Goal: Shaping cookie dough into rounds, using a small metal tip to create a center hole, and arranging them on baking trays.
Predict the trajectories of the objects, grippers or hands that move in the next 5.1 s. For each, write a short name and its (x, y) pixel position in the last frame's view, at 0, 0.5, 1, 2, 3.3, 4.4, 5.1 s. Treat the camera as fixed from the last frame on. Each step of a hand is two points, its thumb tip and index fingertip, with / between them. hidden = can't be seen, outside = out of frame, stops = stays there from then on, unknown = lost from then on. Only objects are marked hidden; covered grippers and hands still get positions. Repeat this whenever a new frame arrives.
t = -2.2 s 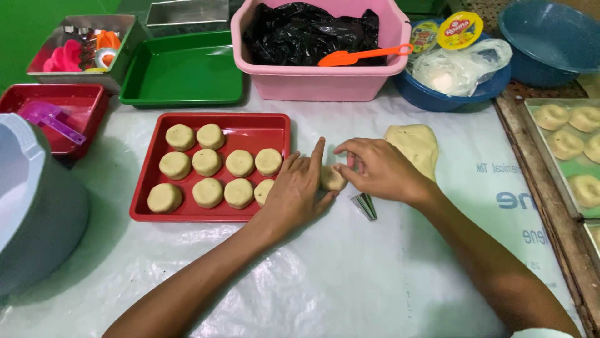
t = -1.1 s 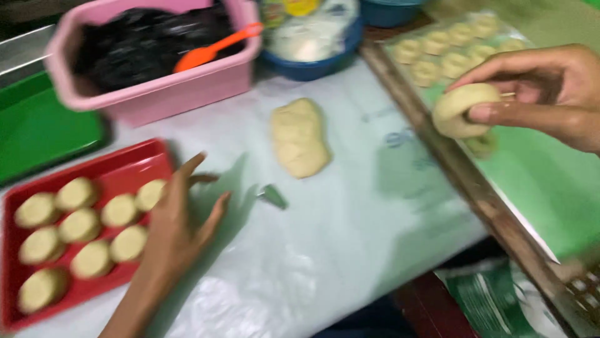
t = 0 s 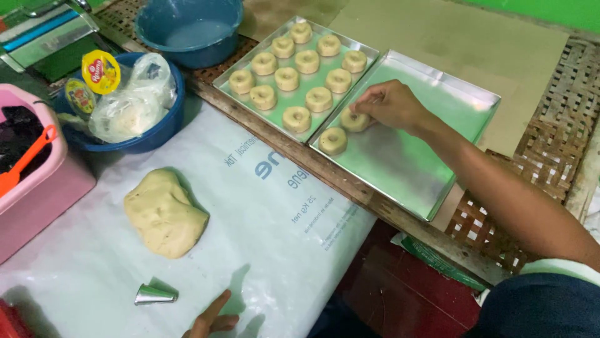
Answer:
pale dough round: outside outside outside outside (79, 319) outside outside
small metal piping tip: (155, 295) (155, 295) (155, 295) (155, 295) (155, 295) (167, 303) (92, 290)
left hand: (227, 329)/(222, 296) (230, 331)/(231, 301) outside outside outside outside outside
right hand: (356, 107)/(357, 109) (357, 106)/(356, 105) (328, 120)/(324, 116) outside outside/(41, 318) outside/(127, 319) (61, 337)/(30, 321)

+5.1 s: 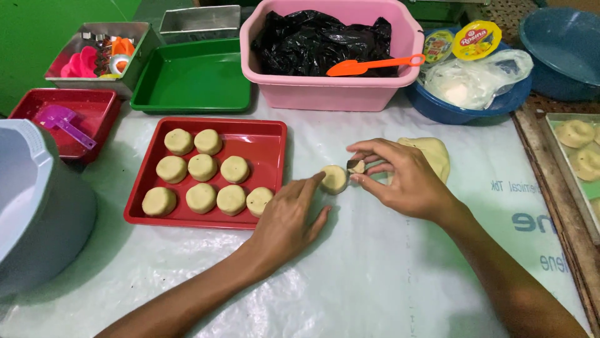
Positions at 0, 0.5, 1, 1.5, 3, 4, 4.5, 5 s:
small metal piping tip: (356, 166) (344, 169) (338, 171) (337, 170) hidden (329, 175) stops
left hand: (326, 209)/(320, 172) (342, 198)/(321, 147) (336, 192)/(318, 145) (336, 194)/(319, 146) (332, 192)/(317, 145) (332, 194)/(315, 149) (331, 194)/(312, 145) (333, 193)/(311, 144)
right hand: (354, 179)/(348, 154) (347, 177)/(333, 157) (348, 176)/(332, 161) (346, 177)/(331, 161) (335, 180)/(347, 175) (337, 174)/(349, 169) (338, 177)/(333, 167) (348, 172)/(349, 170)

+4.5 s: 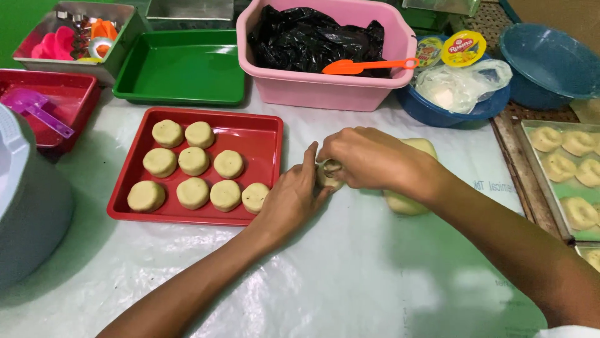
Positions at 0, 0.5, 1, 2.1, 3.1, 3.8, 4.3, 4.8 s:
pale dough round: (329, 175) (329, 176) (326, 177) (325, 177) (330, 177) (330, 177) (328, 178) (348, 179)
small metal piping tip: (331, 168) (332, 172) hidden hidden (379, 239) stops
left hand: (329, 191)/(312, 142) (331, 189)/(311, 140) (330, 189)/(311, 141) (330, 192)/(310, 141) (328, 195)/(315, 141) (326, 195)/(315, 142) (329, 193)/(317, 146) (337, 173)/(339, 150)
right hand: (339, 173)/(333, 164) (346, 170)/(348, 167) (340, 177)/(341, 170) (338, 176)/(342, 162) (344, 199)/(335, 182) (337, 199)/(336, 189) (337, 178)/(331, 168) (360, 173)/(353, 157)

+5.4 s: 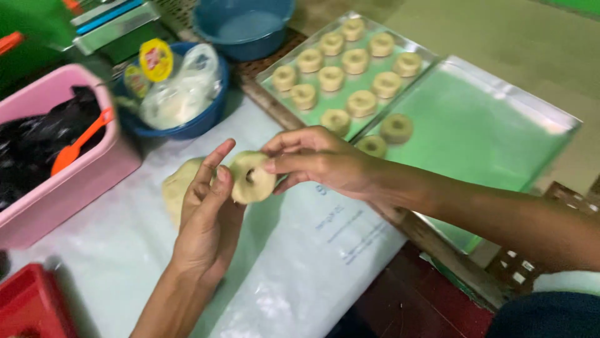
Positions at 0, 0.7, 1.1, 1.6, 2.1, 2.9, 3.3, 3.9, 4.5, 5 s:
pale dough round: (251, 177) (395, 131) (414, 122) (421, 124) (427, 129) (423, 105) (413, 111) (413, 111) hidden hidden
left hand: (220, 171)/(233, 144) (366, 135)/(360, 109) (399, 137)/(378, 107) (401, 137)/(380, 109) (411, 136)/(386, 108) (391, 181)/(388, 163) (333, 254)/(335, 229) outside outside outside
right hand: (271, 163)/(255, 159) (411, 129)/(395, 129) (433, 113)/(408, 114) (447, 109)/(408, 104) (443, 121)/(410, 113) (422, 102)/(422, 96) (430, 87)/(425, 86) (256, 209)/(254, 193) outside outside

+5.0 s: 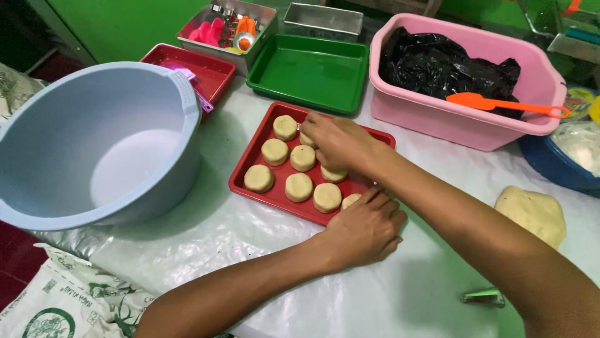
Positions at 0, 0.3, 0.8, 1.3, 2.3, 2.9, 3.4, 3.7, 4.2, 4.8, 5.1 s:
pale dough round: (308, 137) (309, 137) (315, 143) (332, 149) (455, 219) (440, 213) (446, 217) stops
small metal piping tip: (484, 298) (484, 298) (484, 298) (484, 298) (484, 298) (471, 297) (476, 255) (478, 213) (454, 203) (446, 208) (443, 209)
left hand: (399, 242)/(394, 221) (397, 245)/(392, 223) (398, 244)/(392, 224) (401, 244)/(397, 223) (473, 225)/(457, 194) (460, 236)/(447, 197) (457, 239)/(450, 202) (452, 241)/(448, 191) (455, 237)/(448, 184) stops
right hand: (320, 149)/(304, 128) (318, 149)/(304, 126) (320, 157)/(313, 131) (333, 160)/(331, 139) (488, 231)/(480, 204) (505, 314)/(490, 292) (491, 277)/(480, 251) (492, 232)/(482, 205) (468, 218)/(458, 190) (465, 219)/(449, 199) (462, 221)/(447, 201)

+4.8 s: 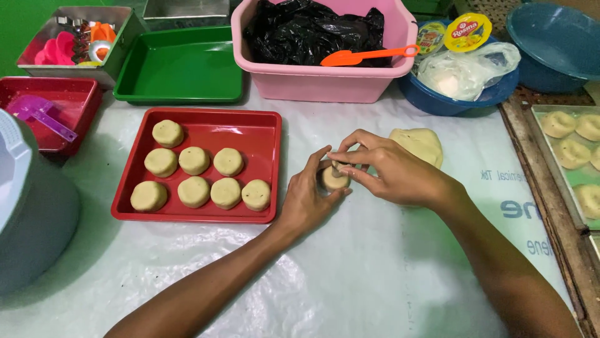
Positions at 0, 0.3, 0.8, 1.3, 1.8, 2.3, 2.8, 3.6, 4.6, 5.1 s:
small metal piping tip: (338, 168) (338, 170) (336, 170) (336, 168) (338, 167) (334, 168) (335, 169) (333, 169) (343, 159) (368, 192)
left hand: (348, 191)/(329, 144) (349, 190)/(328, 146) (329, 167)/(319, 145) (331, 168)/(325, 157) (332, 169)/(325, 156) (330, 167)/(323, 153) (330, 170)/(324, 153) (330, 171)/(324, 156) (345, 194)/(328, 151) (340, 196)/(327, 156)
right hand: (344, 175)/(329, 160) (343, 178)/(329, 163) (340, 181)/(336, 161) (354, 174)/(346, 166) (352, 173)/(348, 165) (348, 174)/(345, 167) (348, 175)/(344, 167) (348, 173)/(345, 166) (348, 175)/(338, 152) (368, 202)/(367, 188)

